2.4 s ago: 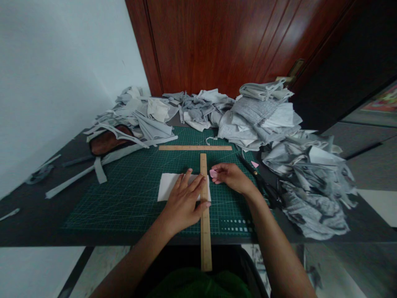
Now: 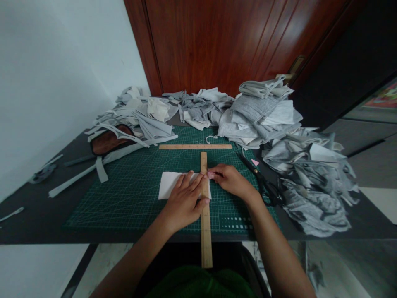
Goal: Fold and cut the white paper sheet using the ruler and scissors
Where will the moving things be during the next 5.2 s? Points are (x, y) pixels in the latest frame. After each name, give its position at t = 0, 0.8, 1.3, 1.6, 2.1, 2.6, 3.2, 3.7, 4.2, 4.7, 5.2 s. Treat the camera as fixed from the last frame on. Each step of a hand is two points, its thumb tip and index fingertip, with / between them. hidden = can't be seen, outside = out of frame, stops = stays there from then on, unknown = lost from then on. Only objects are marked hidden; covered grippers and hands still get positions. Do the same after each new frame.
pink tailor's chalk: (211, 175) (210, 176) (210, 176) (209, 177) (209, 177) (210, 176) (210, 177) (210, 178) (210, 186) (211, 199) (220, 181)
right hand: (210, 175)/(208, 181) (208, 176)/(206, 179) (208, 177)/(206, 179) (207, 177)/(206, 181) (208, 178)/(206, 180) (208, 177)/(206, 179) (208, 177)/(206, 179) (208, 178)/(206, 181) (210, 187)/(206, 191) (212, 201)/(212, 210) (218, 180)/(216, 177)

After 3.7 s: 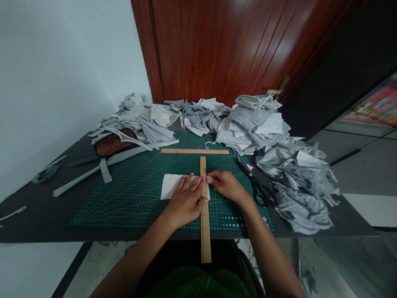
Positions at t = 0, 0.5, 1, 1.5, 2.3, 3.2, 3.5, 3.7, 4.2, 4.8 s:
pink tailor's chalk: (210, 180) (210, 187) (211, 199) (219, 183) (217, 182) (209, 178) stops
right hand: (208, 180)/(206, 183) (210, 188)/(206, 191) (211, 200)/(212, 209) (217, 181)/(215, 179) (216, 180)/(215, 180) (213, 178)/(207, 179) stops

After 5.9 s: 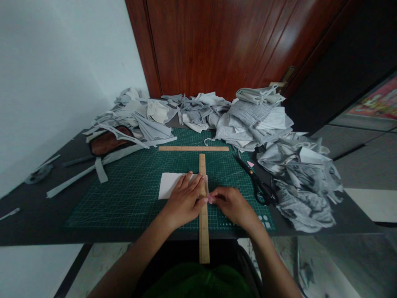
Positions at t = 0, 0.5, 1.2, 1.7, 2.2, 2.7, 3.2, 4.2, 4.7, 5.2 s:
wooden ruler: (203, 204) (202, 204) (201, 205) (209, 192) (212, 194) (212, 194) (212, 194) (215, 183) (195, 193) (190, 197)
white rectangular sheet: (184, 186) (184, 186) (184, 188) (184, 189) (186, 189) (187, 190) (187, 190) (196, 202) (163, 190) (164, 186)
pink tailor's chalk: (210, 199) (228, 175) hidden hidden hidden hidden hidden hidden hidden hidden
left hand: (205, 199)/(206, 178) (203, 199)/(206, 178) (199, 190)/(198, 178) (201, 196)/(198, 192) (208, 201)/(203, 193) (210, 209)/(209, 200) (212, 212)/(211, 199) (215, 213)/(203, 193) (176, 193)/(175, 198) (178, 186)/(182, 189)
right hand: (211, 198)/(207, 203) (227, 177)/(227, 171) (196, 223)/(203, 214) (222, 210)/(227, 211) (219, 206)/(229, 210) (218, 205)/(224, 205) (217, 205)/(225, 208) (223, 189)/(231, 200) (204, 202)/(208, 212) (192, 208)/(196, 212)

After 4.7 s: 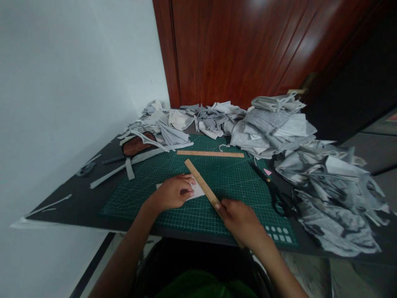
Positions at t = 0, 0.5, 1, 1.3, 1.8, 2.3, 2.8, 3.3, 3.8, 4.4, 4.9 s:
wooden ruler: (210, 195) (205, 198) (202, 200) stops
left hand: (192, 193)/(191, 198) (194, 187)/(197, 190) (197, 189)/(203, 178) (201, 194)/(205, 179) (200, 192)/(204, 178) (201, 193)/(205, 179) (200, 194)/(204, 178) (201, 194)/(204, 178) (201, 194)/(203, 177) (201, 197)/(204, 177) (200, 197)/(203, 178)
right hand: (218, 205)/(222, 215) (206, 208)/(211, 214) (203, 207)/(209, 214) (196, 227)/(208, 218) (193, 237)/(203, 215) (189, 259)/(196, 225) (190, 260)/(197, 224) (190, 260)/(197, 225) (189, 262)/(197, 225) (189, 262)/(196, 225) (171, 269)/(170, 242)

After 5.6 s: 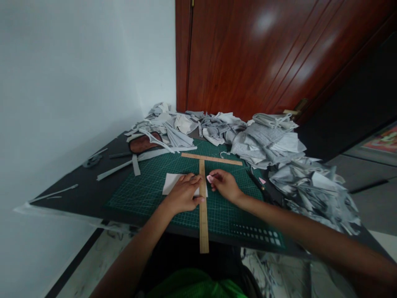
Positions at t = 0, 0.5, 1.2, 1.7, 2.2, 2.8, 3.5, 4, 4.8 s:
pink tailor's chalk: (210, 178) (208, 177) (207, 177) (207, 179) (209, 189) (211, 199) (208, 184) (211, 196) (207, 179)
right hand: (208, 177)/(208, 177) (207, 176)/(206, 174) (208, 176)/(207, 177) (208, 178)/(207, 182) (209, 189)/(208, 191) (210, 198)/(211, 202) (209, 183)/(208, 185) (210, 195)/(211, 198) (208, 178)/(208, 181)

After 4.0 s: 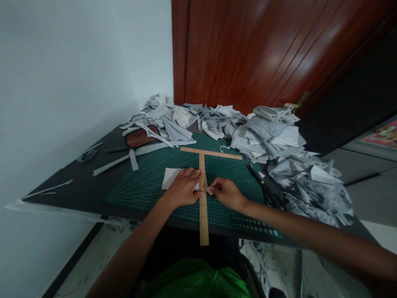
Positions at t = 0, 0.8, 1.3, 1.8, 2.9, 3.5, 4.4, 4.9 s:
wooden ruler: (203, 195) (203, 196) (203, 196) (203, 195) (203, 196) (204, 196) (235, 196) (235, 188)
white rectangular sheet: (185, 180) (185, 180) (185, 180) (185, 180) (185, 180) (185, 180) (192, 184) (196, 188)
pink tailor's chalk: (210, 190) (207, 173) (207, 177) (208, 175) (213, 192) hidden hidden hidden
left hand: (202, 193)/(205, 176) (202, 193)/(206, 175) (202, 193)/(205, 176) (202, 194)/(205, 176) (201, 194)/(205, 177) (201, 190)/(202, 173) (201, 204)/(201, 191) (208, 214)/(200, 194)
right hand: (210, 189)/(210, 192) (207, 172)/(207, 175) (208, 175)/(207, 179) (208, 174)/(208, 178) (211, 191)/(210, 194) (197, 250)/(202, 228) (243, 216)/(237, 204) (256, 210)/(249, 199)

